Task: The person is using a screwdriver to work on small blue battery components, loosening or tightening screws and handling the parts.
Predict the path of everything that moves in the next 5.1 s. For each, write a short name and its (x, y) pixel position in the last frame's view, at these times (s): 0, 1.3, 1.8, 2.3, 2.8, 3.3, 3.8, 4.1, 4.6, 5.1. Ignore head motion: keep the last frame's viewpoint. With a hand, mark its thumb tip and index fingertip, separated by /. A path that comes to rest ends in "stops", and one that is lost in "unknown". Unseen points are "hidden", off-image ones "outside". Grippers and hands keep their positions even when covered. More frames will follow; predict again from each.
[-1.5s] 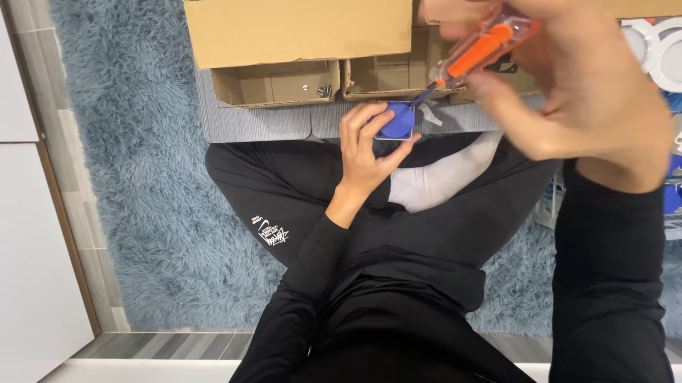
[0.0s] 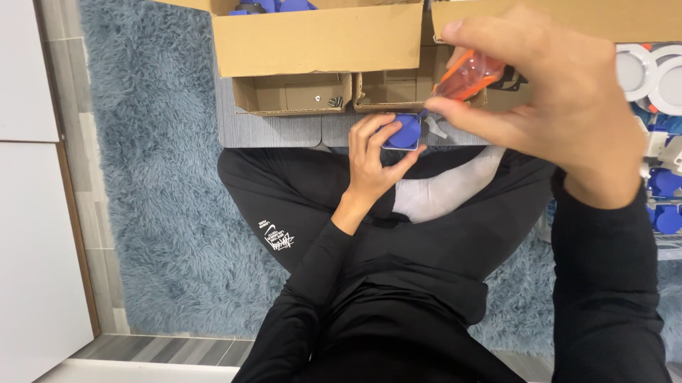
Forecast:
orange-handled screwdriver: (458, 83) (464, 83) (455, 88) (460, 91) (457, 86) (465, 95) (462, 91) (471, 92) (465, 91) (459, 94)
right hand: (437, 91)/(455, 29) (410, 70)/(472, 20) (466, 111)/(456, 27) (407, 88)/(464, 32) (437, 111)/(454, 34) (397, 107)/(471, 38) (443, 106)/(458, 48) (410, 82)/(473, 35) (461, 111)/(464, 42) (404, 96)/(457, 42)

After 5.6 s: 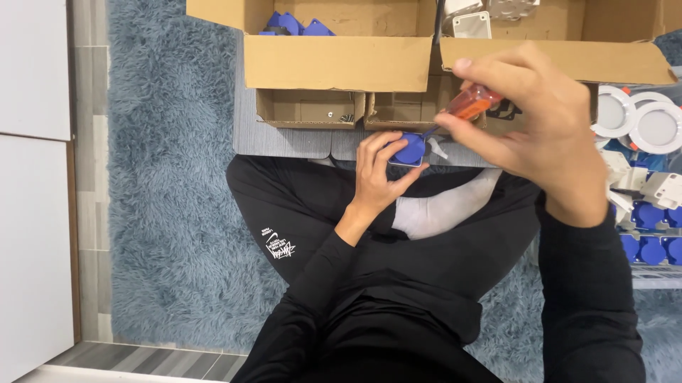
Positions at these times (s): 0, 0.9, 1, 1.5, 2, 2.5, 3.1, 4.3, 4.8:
right hand: (443, 113)/(464, 63) (442, 121)/(459, 68) (436, 113)/(461, 68) (465, 124)/(468, 57) (438, 103)/(472, 64) (472, 126)/(463, 67) (410, 113)/(474, 67) (452, 115)/(462, 61) (439, 104)/(469, 66)

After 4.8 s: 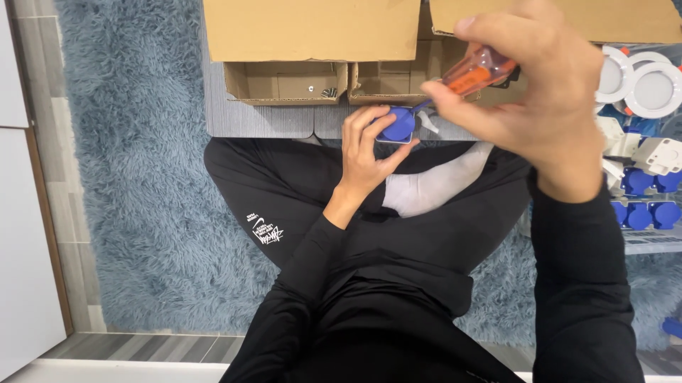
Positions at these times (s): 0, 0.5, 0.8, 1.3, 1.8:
orange-handled screwdriver: (464, 79) (466, 80) (508, 77) (415, 71) (369, 68)
left hand: (413, 138)/(391, 116) (413, 139)/(391, 115) (414, 138)/(394, 115) (422, 139)/(400, 113) (429, 144)/(403, 119)
right hand: (430, 71)/(467, 25) (437, 88)/(478, 14) (487, 64)/outside (440, 75)/(476, 34) (375, 82)/(383, 43)

